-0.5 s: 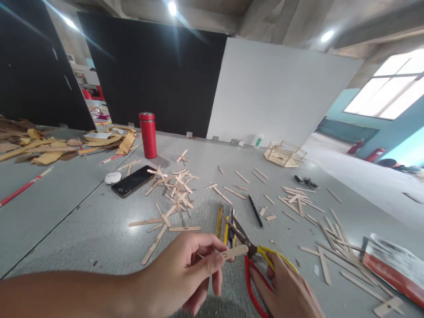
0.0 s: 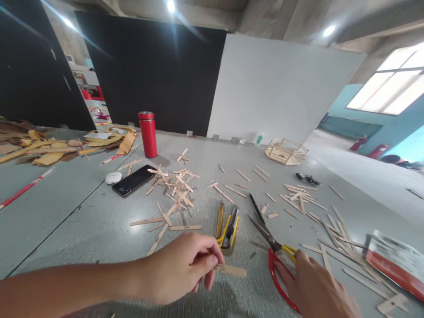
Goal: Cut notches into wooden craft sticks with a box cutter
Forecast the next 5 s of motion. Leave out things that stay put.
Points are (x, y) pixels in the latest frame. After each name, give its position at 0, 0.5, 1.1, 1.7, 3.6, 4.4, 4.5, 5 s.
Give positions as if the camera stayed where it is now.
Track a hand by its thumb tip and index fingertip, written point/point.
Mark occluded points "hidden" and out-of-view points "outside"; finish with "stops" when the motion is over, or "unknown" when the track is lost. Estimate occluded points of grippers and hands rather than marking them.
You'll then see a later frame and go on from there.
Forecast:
red and yellow handled scissors: (278, 251) (269, 243) stops
notched wooden craft stick: (227, 269) (205, 271) (203, 265) (205, 262) (205, 265) (201, 264) (203, 257) (204, 255)
large yellow box cutter: (231, 230) (225, 226) (222, 212) (227, 238) (224, 258) (233, 248) (234, 247) (222, 245)
left hand: (213, 256)/(218, 272) (194, 275)/(203, 269) (190, 305)/(212, 283) (197, 308)/(220, 279) (197, 302)/(217, 271) (202, 296)/(203, 295) (201, 288)/(200, 288) (180, 266)/(197, 264)
right hand: (279, 255)/(288, 271) (257, 226)/(230, 222) (244, 214)/(239, 209) (214, 249)/(215, 258) (211, 251)/(222, 274) unknown

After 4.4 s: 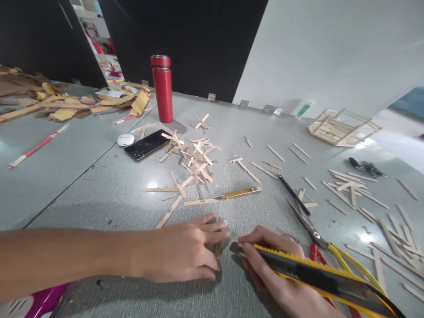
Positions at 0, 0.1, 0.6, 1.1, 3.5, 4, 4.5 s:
notched wooden craft stick: (219, 246) (221, 240) (223, 237) (233, 242) (229, 246) stops
large yellow box cutter: (307, 275) (309, 274) (276, 259) (310, 267) (294, 283) (288, 286) hidden
left hand: (219, 281)/(218, 277) (218, 272)/(216, 270) (195, 243)/(214, 244) (220, 288)/(232, 256) (220, 290)/(241, 253) (218, 288)/(231, 252) (218, 286)/(233, 251)

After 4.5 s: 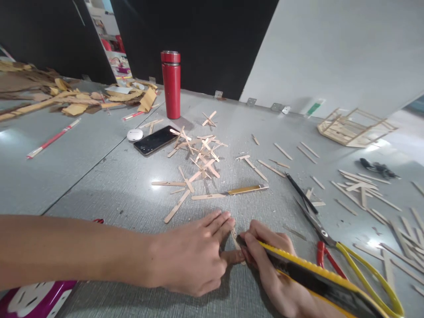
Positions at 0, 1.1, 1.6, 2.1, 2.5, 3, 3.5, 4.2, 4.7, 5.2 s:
notched wooden craft stick: (235, 238) (236, 240) (235, 240) (235, 240) (223, 254) (224, 239) (224, 240) (224, 241) (229, 242) (230, 242)
large yellow box cutter: hidden (305, 269) (301, 270) (321, 272) (281, 273) (300, 206) stops
slim yellow craft knife: (246, 189) (246, 189) (246, 189) (246, 189) (246, 189) (246, 189) (256, 179) (262, 211) (306, 259) (306, 257)
left hand: (225, 277)/(240, 244) (225, 273)/(247, 250) (225, 274)/(247, 246) (225, 271)/(244, 251) (225, 253)/(227, 255) (222, 246)/(215, 247) (222, 243)/(212, 244) (216, 234)/(214, 239) (218, 262)/(239, 260) (215, 260)/(238, 260)

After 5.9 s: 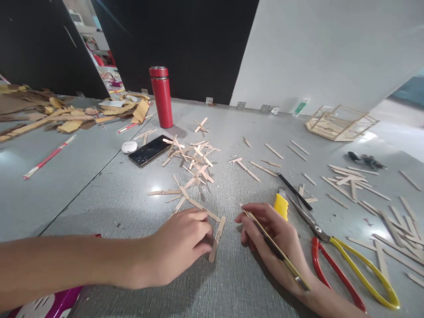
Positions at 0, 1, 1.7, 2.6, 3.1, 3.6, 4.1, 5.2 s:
notched wooden craft stick: (217, 238) (246, 243) (219, 229) (219, 230) (220, 231) (220, 229) stops
slim yellow craft knife: (276, 247) (273, 252) (261, 233) (223, 235) (222, 236) (296, 262) (296, 272) (295, 266)
left hand: (210, 241)/(207, 249) (199, 240)/(214, 244) (212, 226)/(207, 237) (217, 227)/(210, 238) (213, 225)/(205, 239) (217, 226)/(205, 238) (217, 225)/(206, 237) (217, 223)/(206, 236)
right hand: (241, 218)/(240, 213) (252, 224)/(251, 210) (262, 210)/(254, 207) (245, 241)/(223, 228) (242, 243)/(223, 230) (247, 252)/(227, 229) (247, 252)/(228, 230) (247, 249)/(226, 226)

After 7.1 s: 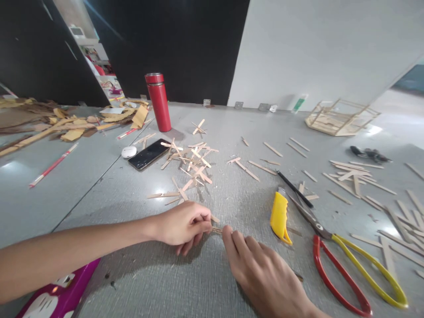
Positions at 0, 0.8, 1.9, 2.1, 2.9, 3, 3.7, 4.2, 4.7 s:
notched wooden craft stick: (217, 230) (218, 227) (239, 243) (239, 243) (233, 233) (224, 210) (215, 217) (215, 220) (218, 231)
slim yellow craft knife: (299, 276) (304, 271) (240, 221) (240, 221) (240, 221) (240, 221) (221, 223) (220, 225) (225, 237)
left hand: (217, 226)/(206, 235) (214, 225)/(205, 231) (229, 239)/(223, 268) (230, 237)/(220, 271) (223, 227)/(218, 252) (215, 208)/(209, 232) (210, 213)/(201, 229) (207, 221)/(196, 232) (215, 228)/(204, 245)
right hand: (250, 252)/(230, 231) (260, 251)/(233, 227) unknown

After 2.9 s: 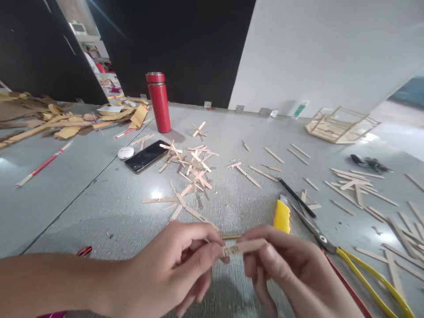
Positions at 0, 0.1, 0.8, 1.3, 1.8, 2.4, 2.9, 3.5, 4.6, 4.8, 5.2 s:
notched wooden craft stick: (235, 248) (225, 221) (214, 226) (214, 229) (217, 242) (218, 245) (219, 243) (216, 228) (228, 245) (227, 244) (229, 249)
slim yellow craft knife: (231, 237) (231, 237) (220, 233) (220, 236) (225, 249) (223, 251) (224, 252) (222, 255) hidden hidden hidden
left hand: (225, 242)/(218, 269) (215, 219)/(208, 245) (209, 221)/(199, 239) (205, 230)/(194, 243) (214, 238)/(202, 257) (210, 241)/(198, 253) (210, 237)/(199, 253) (213, 224)/(204, 240) (225, 242)/(218, 261) (225, 242)/(219, 260) (224, 248)/(218, 267)
right hand: (254, 234)/(236, 250) (257, 221)/(242, 226) (251, 249)/(225, 231) (252, 256)/(228, 233) (260, 273)/(234, 250) (253, 272)/(230, 247) (251, 269)/(231, 247) (247, 269)/(228, 247) (231, 242)/(226, 261) (225, 247)/(223, 256) (227, 248)/(223, 260)

